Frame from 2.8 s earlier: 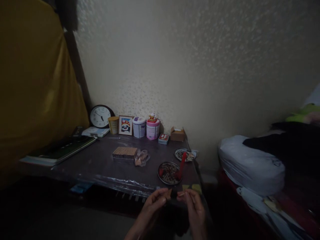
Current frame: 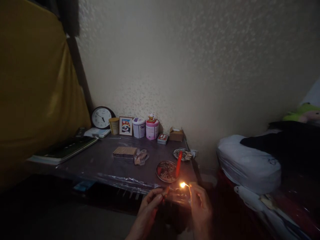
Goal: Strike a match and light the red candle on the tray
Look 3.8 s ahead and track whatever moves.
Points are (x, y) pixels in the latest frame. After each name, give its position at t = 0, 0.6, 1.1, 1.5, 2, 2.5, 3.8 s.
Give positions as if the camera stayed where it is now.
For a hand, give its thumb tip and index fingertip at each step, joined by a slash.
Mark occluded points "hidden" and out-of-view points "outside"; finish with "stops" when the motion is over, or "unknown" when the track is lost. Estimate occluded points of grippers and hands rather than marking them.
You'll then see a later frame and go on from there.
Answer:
small brown matchbox: (166, 192) (156, 181) (157, 178) stops
wooden matchstick: (187, 185) (190, 178) (191, 172) (190, 168) (190, 163) (189, 155) (187, 152)
left hand: (161, 195)/(163, 191) (152, 184)/(154, 180) (154, 180)/(155, 177) (153, 181)/(154, 178) stops
right hand: (192, 190)/(190, 190) (196, 180)/(194, 181) (198, 173)/(195, 174) (196, 169)/(195, 170) (194, 166)/(195, 165) (194, 158)/(194, 158) (191, 153)/(192, 154)

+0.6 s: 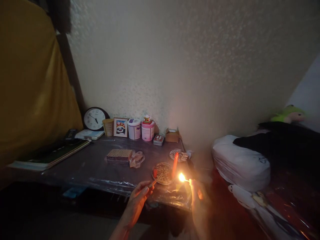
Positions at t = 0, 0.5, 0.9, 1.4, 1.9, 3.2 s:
wooden matchstick: (186, 180) (187, 173) (187, 169) (186, 164) (185, 156) (183, 153)
right hand: (193, 181)/(190, 182) (194, 174)/(191, 175) (192, 171)/(191, 171) (190, 167)/(191, 167) (190, 159)/(190, 159) (187, 155)/(188, 156)

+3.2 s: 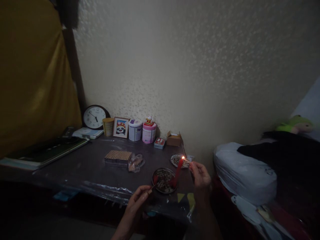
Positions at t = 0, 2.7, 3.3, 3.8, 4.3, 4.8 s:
wooden matchstick: (187, 161) (211, 166) (196, 170) (190, 165) stops
right hand: (192, 163)/(192, 163) (213, 168)/(209, 171) (198, 170)/(199, 172) (194, 163)/(194, 164) (190, 162)/(190, 162) (190, 163)/(190, 163)

